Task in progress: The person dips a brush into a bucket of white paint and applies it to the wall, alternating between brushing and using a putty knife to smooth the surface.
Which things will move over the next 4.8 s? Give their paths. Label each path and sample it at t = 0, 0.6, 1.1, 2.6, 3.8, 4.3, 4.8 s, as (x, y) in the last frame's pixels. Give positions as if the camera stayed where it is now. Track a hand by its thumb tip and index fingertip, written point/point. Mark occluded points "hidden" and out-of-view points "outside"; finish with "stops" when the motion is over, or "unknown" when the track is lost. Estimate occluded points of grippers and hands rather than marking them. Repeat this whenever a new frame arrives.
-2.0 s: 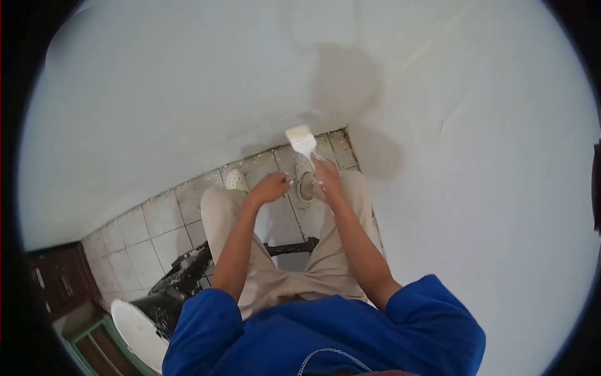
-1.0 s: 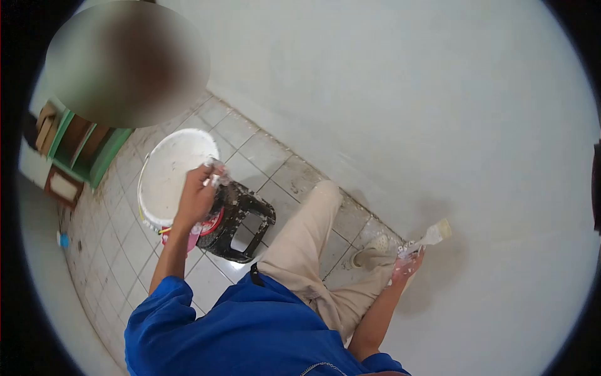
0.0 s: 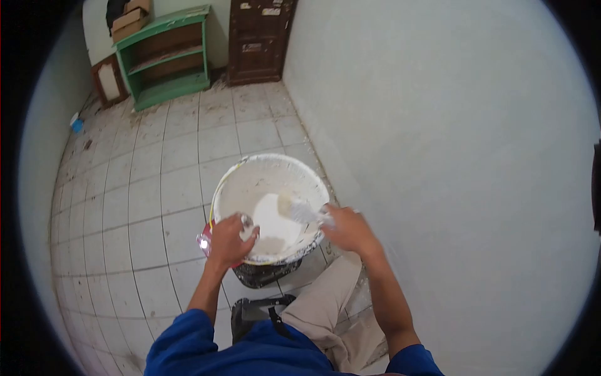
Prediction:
white paintbrush: (302, 212) (277, 236) (301, 234) (327, 231) (329, 231) (368, 247) (481, 285)
left hand: (256, 228)/(248, 226) (257, 228)/(248, 226) (257, 228)/(248, 227) (257, 226)/(248, 225) (254, 226)/(251, 225) (286, 232)/(281, 231) (403, 279)/(408, 275)
right hand: (325, 223)/(327, 214) (285, 230)/(284, 229) (320, 252)/(322, 243) (336, 248)/(336, 243) (335, 254)/(335, 252) (368, 261)/(362, 259) (473, 293)/(469, 290)

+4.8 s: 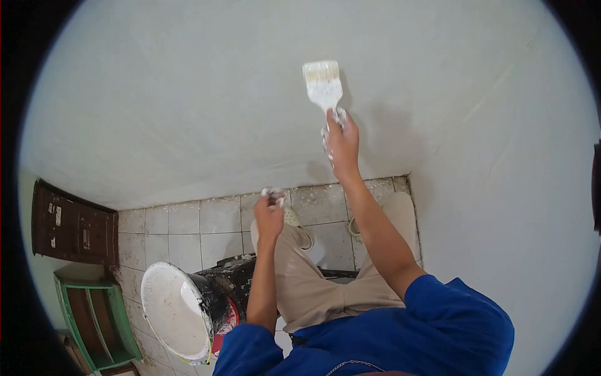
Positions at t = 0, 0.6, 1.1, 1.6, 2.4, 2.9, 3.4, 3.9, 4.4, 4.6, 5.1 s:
white paintbrush: (325, 93) (323, 89) (323, 154) (303, 74) (331, 95) (333, 39) (308, 150) (302, 134) (344, 50) (337, 127) (344, 21)
left hand: (278, 198)/(277, 190) (303, 195)/(299, 194) (298, 198)/(294, 198) (302, 198)/(297, 197) (300, 201)/(296, 198) (302, 200)/(297, 198) (294, 201)/(291, 201) (299, 203)/(294, 203) (301, 201)/(296, 200) (303, 200)/(299, 199) (291, 138)/(283, 125)
right hand: (330, 111)/(324, 116) (330, 103)/(323, 113) (324, 162)/(321, 169) (304, 96)/(302, 104) (333, 112)/(330, 124) (340, 64)/(332, 79) (310, 158)/(309, 167) (302, 146)/(301, 154) (350, 71)/(342, 83) (336, 143)/(337, 150) (350, 47)/(345, 61)

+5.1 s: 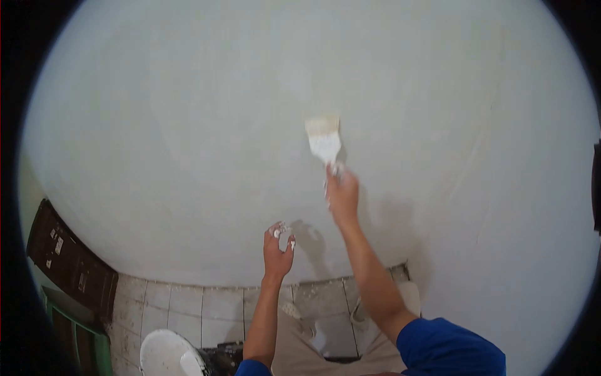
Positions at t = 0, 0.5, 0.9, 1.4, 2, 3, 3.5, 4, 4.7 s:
white paintbrush: (326, 146) (330, 193) (309, 220) (294, 180) (287, 156) (333, 230) (291, 149) (301, 233) (323, 269)
left hand: (291, 236)/(285, 227) (281, 253)/(276, 246) (284, 250)/(279, 244) unknown
right hand: (331, 167)/(329, 176) (337, 214)/(332, 221) (311, 236)/(310, 241) (294, 198)/(294, 205) (290, 176)/(287, 184) (338, 238)/(334, 244) (297, 181)/(303, 160) (304, 256)/(307, 241) (330, 282)/(334, 275)

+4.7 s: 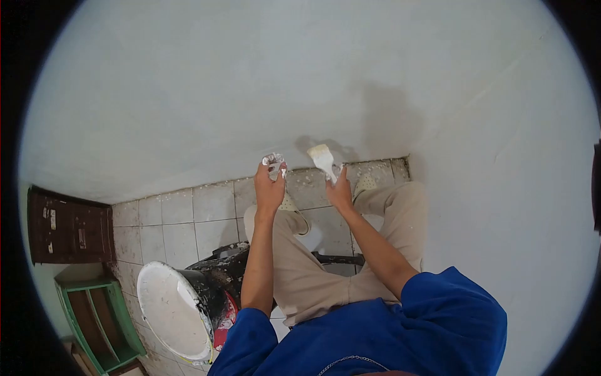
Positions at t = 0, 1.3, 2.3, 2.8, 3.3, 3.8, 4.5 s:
white paintbrush: (324, 162) (334, 172) (362, 159) (191, 236) (185, 323) (198, 314) (183, 314)
left hand: (283, 165)/(278, 159) (305, 171)/(299, 169) (198, 274)/(196, 269) (181, 357)/(177, 357) (206, 352)/(184, 359) stops
right hand: (331, 179)/(336, 170) (336, 178)/(334, 186) (373, 171)/(367, 173) (212, 242)/(214, 236) (182, 314)/(177, 310) (189, 307)/(189, 304) (176, 307)/(174, 302)

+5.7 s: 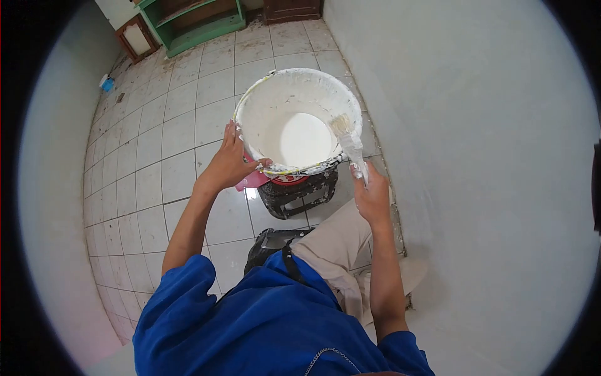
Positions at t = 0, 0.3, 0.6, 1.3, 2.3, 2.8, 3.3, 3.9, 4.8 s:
white paintbrush: (350, 145) (339, 143) (342, 144) (343, 141) (342, 143) (347, 141) (350, 145) (437, 240) (396, 252)
left hand: (268, 163)/(239, 126) (268, 164)/(239, 125) (266, 164)/(241, 123) (268, 165)/(234, 130) (268, 165)/(236, 126) (268, 166)/(234, 130) (267, 163)/(239, 125) (370, 188)/(376, 164) (401, 241)/(400, 234)
right hand: (354, 168)/(355, 169) (346, 168)/(348, 168) (345, 169)/(347, 168) (348, 161)/(349, 160) (348, 166)/(350, 166) (350, 167)/(352, 165) (352, 167)/(350, 175) (432, 254)/(423, 250) (394, 256)/(390, 254)

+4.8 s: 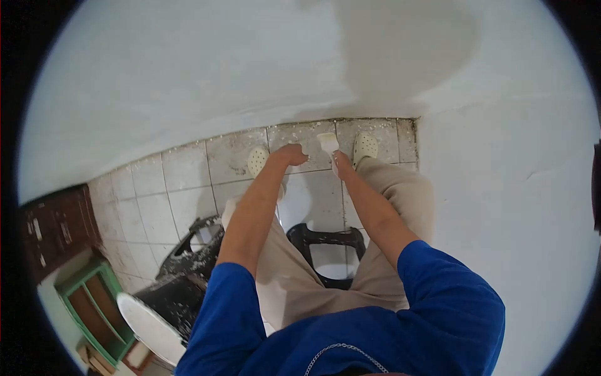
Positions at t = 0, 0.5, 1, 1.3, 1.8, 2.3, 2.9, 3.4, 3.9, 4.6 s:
white paintbrush: (330, 145) (325, 133) (319, 131) (317, 134) (324, 129) (328, 136) (319, 127) (331, 124) (326, 135) (321, 122)
left hand: (306, 158)/(298, 152) (326, 140)/(315, 133) (323, 139)/(313, 132) (330, 132)/(319, 127) (326, 134)/(313, 130) (321, 130)/(312, 123) (324, 133)/(313, 128) (313, 136)/(302, 129) (307, 143)/(295, 140) (311, 141)/(304, 139)
right hand: (333, 150)/(330, 153) (325, 141)/(321, 144) (318, 142)/(317, 143) (318, 144)/(318, 145) (321, 142)/(320, 143) (326, 146)/(327, 147) (316, 138)/(315, 139) (335, 138)/(332, 139) (328, 146)/(328, 149) (321, 131)/(324, 133)

